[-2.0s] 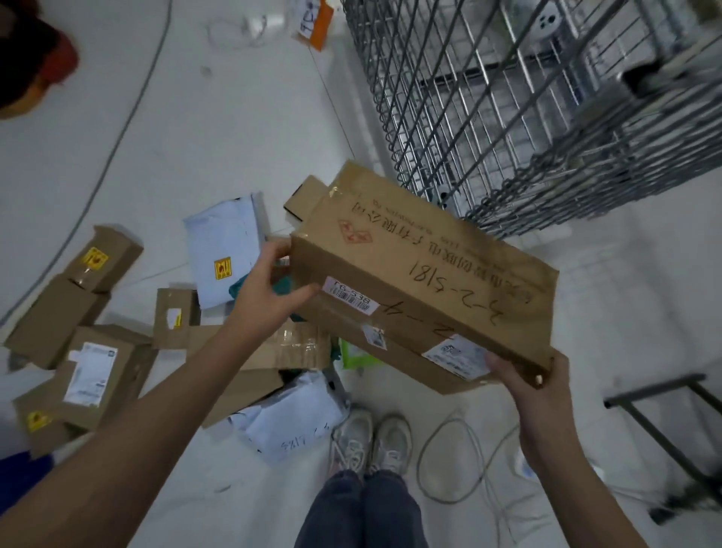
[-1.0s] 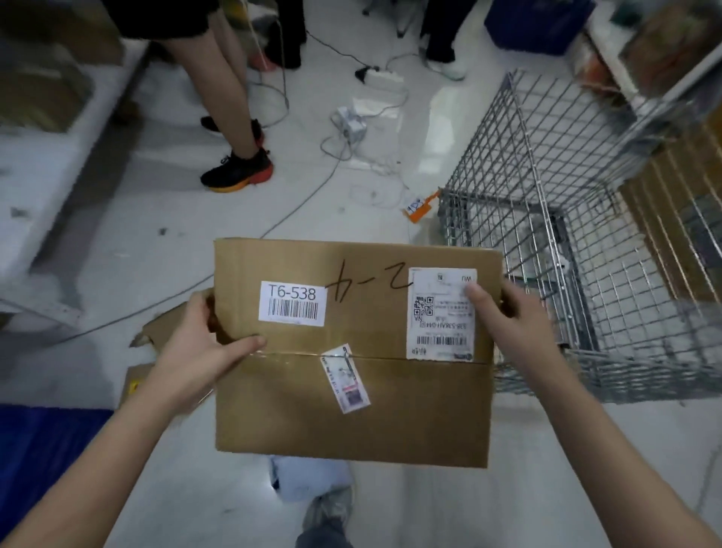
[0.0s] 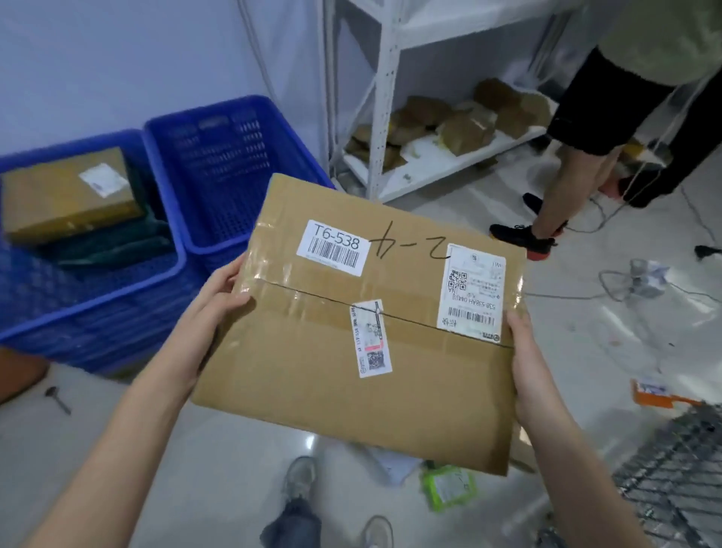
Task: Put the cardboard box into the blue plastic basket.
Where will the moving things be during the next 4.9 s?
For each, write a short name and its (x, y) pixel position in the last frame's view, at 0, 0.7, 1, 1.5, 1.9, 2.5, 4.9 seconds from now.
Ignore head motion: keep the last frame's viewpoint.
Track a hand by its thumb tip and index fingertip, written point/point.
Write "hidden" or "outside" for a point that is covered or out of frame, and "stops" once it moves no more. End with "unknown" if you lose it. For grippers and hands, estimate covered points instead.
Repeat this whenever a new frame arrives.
large cardboard box marked T6-538: (367, 322) outside outside outside outside (62, 258) (76, 240)
left hand: (252, 294)/(261, 258) outside outside outside outside (24, 302)/(24, 312) (129, 235)/(138, 246)
right hand: (505, 306)/(494, 292) (108, 225)/(122, 199) (36, 195)/(67, 170) (44, 154)/(63, 137) (74, 187)/(99, 176) (124, 248)/(154, 239) (227, 348)/(222, 349)

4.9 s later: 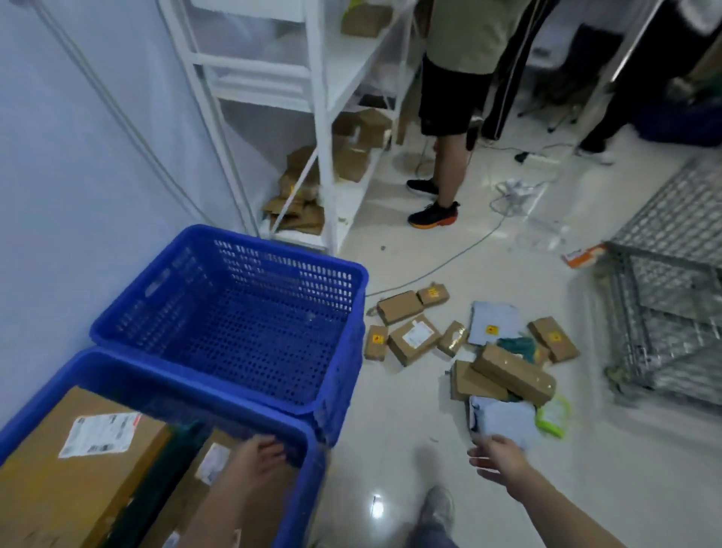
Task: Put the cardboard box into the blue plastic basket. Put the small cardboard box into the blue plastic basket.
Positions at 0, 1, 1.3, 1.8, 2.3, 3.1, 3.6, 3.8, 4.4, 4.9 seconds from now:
medium cardboard box with white shipping label: (414, 338) (414, 338) (414, 338) (414, 338) (415, 344) (414, 302) (421, 243) (406, 217) (333, 219) (279, 311)
left hand: (269, 440)/(277, 444) (436, 305)/(438, 312) (429, 277)/(433, 280) (420, 303)/(414, 310) (404, 341)/(398, 347) (405, 299)/(398, 295) (398, 231)/(388, 219) (399, 210)/(374, 218) (349, 216)/(326, 224) (284, 318)/(264, 324)
right hand: (475, 445)/(476, 449) (508, 320)/(504, 324) (479, 280)/(478, 285) (453, 296)/(452, 297) (432, 332)/(436, 330) (430, 285)/(439, 287) (443, 232)/(447, 240) (426, 213)/(431, 227) (369, 191)/(361, 201) (303, 292)/(300, 294)

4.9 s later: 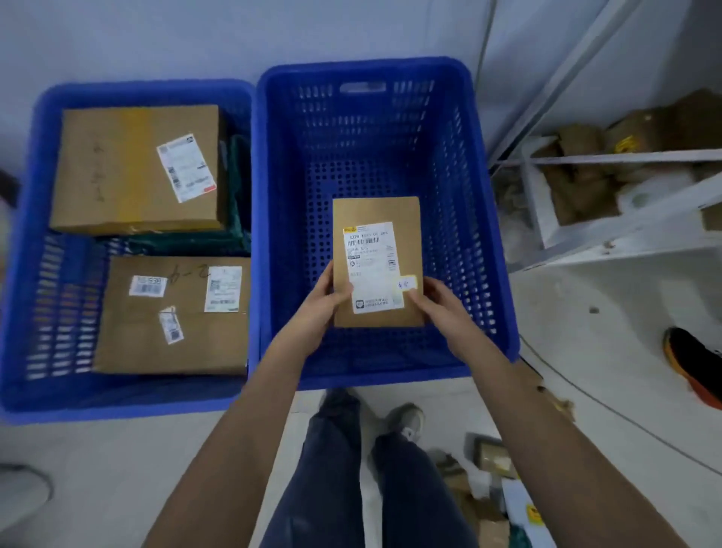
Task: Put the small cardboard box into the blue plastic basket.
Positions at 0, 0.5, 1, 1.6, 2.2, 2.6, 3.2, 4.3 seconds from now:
medium cardboard box with white shipping label: (377, 262) (334, 300) (331, 309) stops
left hand: (354, 286)/(341, 259) (304, 317)/(304, 303) (310, 328)/(295, 317) (333, 342)/(308, 304) (425, 282)/(429, 281) (567, 361)/(581, 355) (501, 396)/(490, 377) (450, 378)/(439, 345)
right hand: (408, 288)/(413, 277) (352, 322)/(360, 312) (347, 335)/(359, 320) (340, 333)/(345, 323) (440, 276)/(441, 267) (583, 382)/(586, 372) (521, 422)/(512, 423) (457, 367)/(449, 366)

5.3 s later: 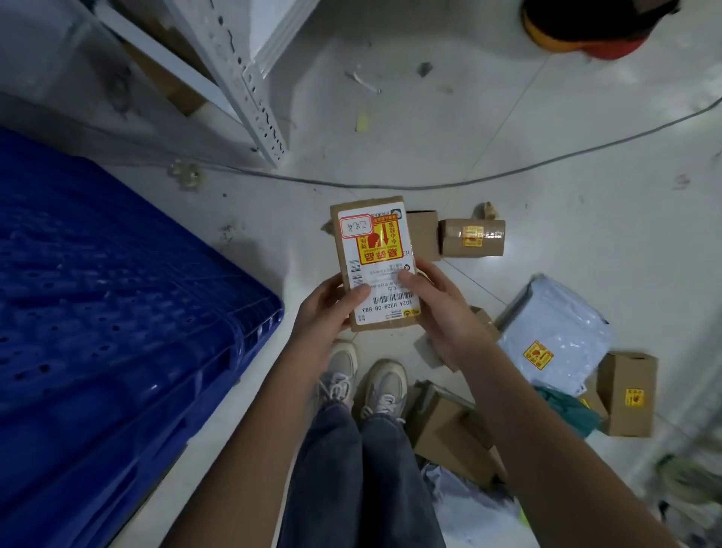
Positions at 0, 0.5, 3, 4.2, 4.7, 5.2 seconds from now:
small cardboard box with yellow fragile stickers: (376, 263) (383, 241) (80, 357) hidden hidden hidden
small cardboard box with 406P shipping label: (483, 324) (483, 324) (483, 324) (483, 324) (483, 324) (471, 337)
left hand: (367, 288)/(362, 276) (372, 304)/(356, 265) (77, 387)/(73, 390) (428, 387)/(413, 385) (450, 349)/(439, 343) (452, 352)/(444, 329)
right hand: (397, 279)/(396, 260) (449, 249)/(427, 195) (97, 384)/(145, 361) (471, 443)/(467, 458) (500, 388)/(493, 393) (462, 357)/(462, 361)

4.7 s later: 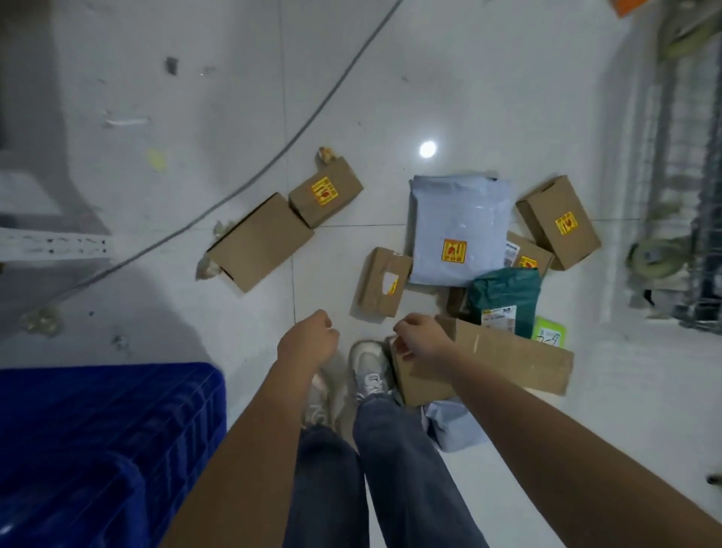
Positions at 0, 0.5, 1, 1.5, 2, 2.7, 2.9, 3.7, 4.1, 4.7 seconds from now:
small cardboard box with 406P shipping label: (384, 281) (385, 279) (376, 290) (351, 277) (346, 262) (138, 334) outside hidden outside outside
left hand: (331, 326)/(327, 322) (375, 305)/(361, 287) (375, 308)/(349, 297) (365, 303)/(341, 289) (315, 280)/(308, 275) (101, 357)/(88, 329) outside unknown
right hand: (398, 325)/(394, 334) (388, 302)/(395, 302) (373, 302)/(387, 314) (371, 294)/(362, 296) (350, 267)/(350, 253) (184, 298)/(163, 291) outside unknown

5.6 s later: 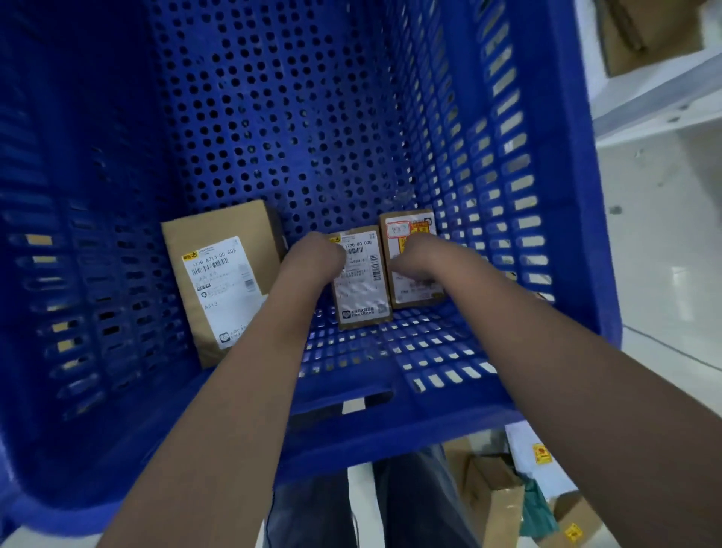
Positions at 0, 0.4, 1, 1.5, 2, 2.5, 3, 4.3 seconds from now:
flat cardboard power adapter box: (533, 304) (533, 304) (533, 304) (533, 304) (518, 300) (519, 303) (531, 316) outside
left hand: (332, 250)/(332, 259) (540, 59)/(587, 73) (590, 394)/(568, 392) (509, 314)/(499, 309) (484, 294)/(474, 284) (496, 294)/(484, 281) (492, 287)/(488, 291) outside
right hand: (392, 263)/(402, 261) (675, 113)/(698, 94) (573, 400)/(567, 397) (546, 363)/(537, 361) (530, 333)/(528, 335) (531, 327)/(534, 334) (552, 335)/(569, 330) unknown

